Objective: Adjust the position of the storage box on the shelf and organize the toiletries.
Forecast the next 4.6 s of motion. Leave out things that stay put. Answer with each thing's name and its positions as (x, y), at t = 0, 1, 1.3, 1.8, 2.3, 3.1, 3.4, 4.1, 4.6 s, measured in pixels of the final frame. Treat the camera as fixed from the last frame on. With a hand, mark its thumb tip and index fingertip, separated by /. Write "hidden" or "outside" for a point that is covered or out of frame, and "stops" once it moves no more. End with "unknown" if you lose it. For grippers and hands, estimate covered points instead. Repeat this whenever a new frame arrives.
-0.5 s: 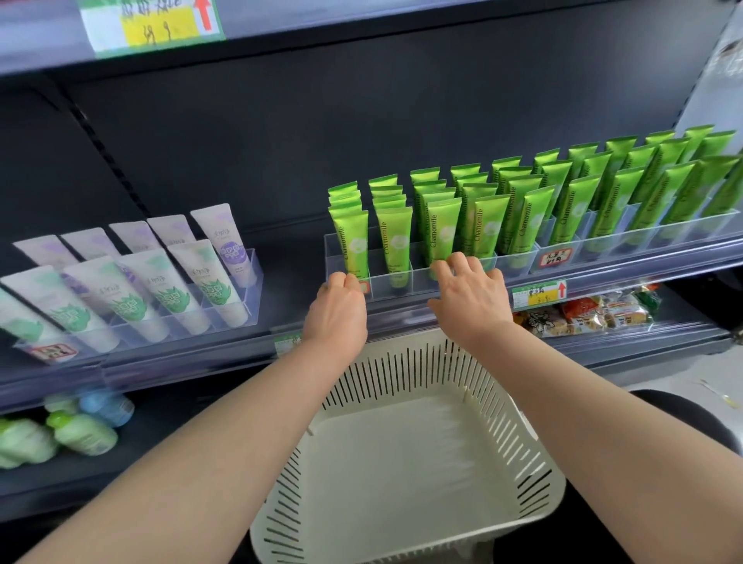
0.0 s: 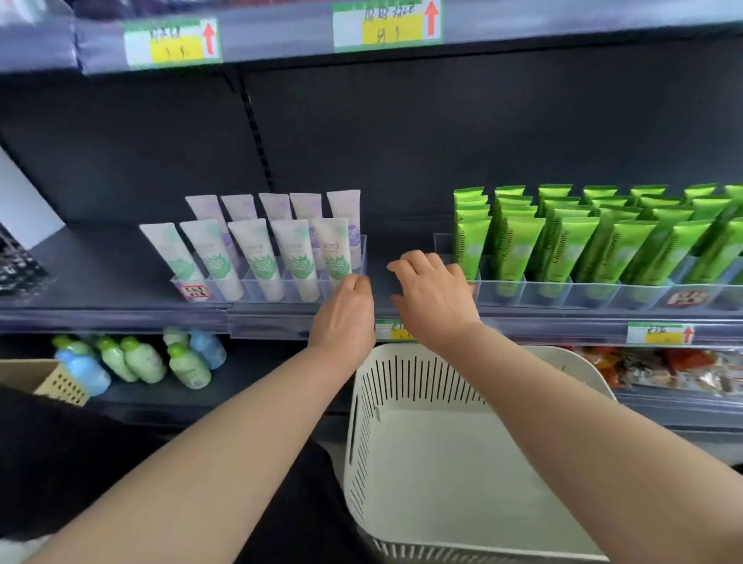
clear storage box of white and lilac tubes: (271, 269) (268, 271) (273, 271) (300, 271) (318, 271) (335, 271) (336, 270) (337, 270) (340, 266)
left hand: (358, 317)/(365, 282) (279, 320)/(282, 279) (287, 321)/(292, 283) (313, 325)/(319, 283) (335, 319)/(341, 282) (359, 322)/(364, 282) (363, 324)/(366, 283) (376, 321)/(392, 276) (372, 311)/(384, 282)
right hand: (396, 292)/(391, 262) (366, 281)/(360, 274) (376, 281)/(370, 275) (402, 280)/(395, 277) (423, 280)/(414, 278) (443, 280)/(426, 273) (443, 279)/(430, 275) (480, 304)/(467, 279) (479, 297)/(472, 282)

